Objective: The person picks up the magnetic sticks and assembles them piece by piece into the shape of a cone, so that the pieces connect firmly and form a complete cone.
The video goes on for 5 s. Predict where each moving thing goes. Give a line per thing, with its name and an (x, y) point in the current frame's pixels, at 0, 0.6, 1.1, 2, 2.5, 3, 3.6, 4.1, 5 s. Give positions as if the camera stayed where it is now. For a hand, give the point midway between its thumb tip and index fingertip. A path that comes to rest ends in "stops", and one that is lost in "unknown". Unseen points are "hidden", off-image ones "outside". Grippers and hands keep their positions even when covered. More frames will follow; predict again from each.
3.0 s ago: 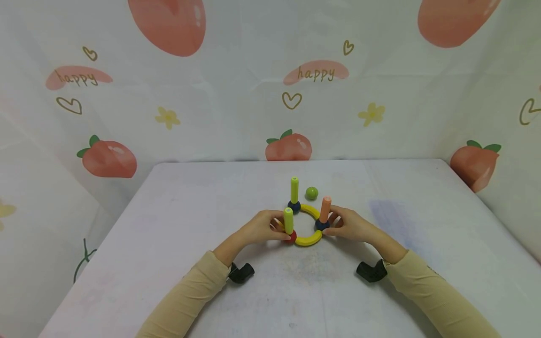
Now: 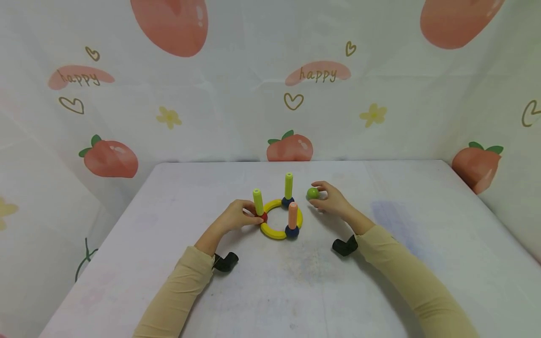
yellow magnetic ring with three attached sticks: (280, 213) (280, 213) (280, 213) (295, 216) (302, 218) stops
green magnetic ball: (313, 193) (313, 194) (315, 191) (324, 185) (326, 178) (323, 175) (318, 176) stops
left hand: (258, 218) (258, 218) (259, 218) (273, 220) (280, 222) (283, 223) (283, 223) (283, 223) (282, 211)
right hand: (309, 194) (308, 195) (310, 192) (320, 184) (321, 178) stops

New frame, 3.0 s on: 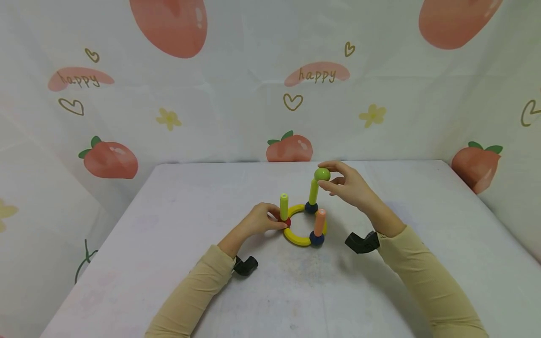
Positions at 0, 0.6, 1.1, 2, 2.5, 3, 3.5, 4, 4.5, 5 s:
green magnetic ball: (322, 176) (318, 176) (319, 177) (317, 179) (313, 182) (310, 186) (306, 189) stops
left hand: (283, 223) (283, 223) (283, 223) (282, 211) (286, 211) (290, 210) stops
right hand: (317, 176) (313, 176) (314, 177) (317, 178) (314, 183) (310, 187) (306, 192) (307, 197) (310, 202) (306, 199)

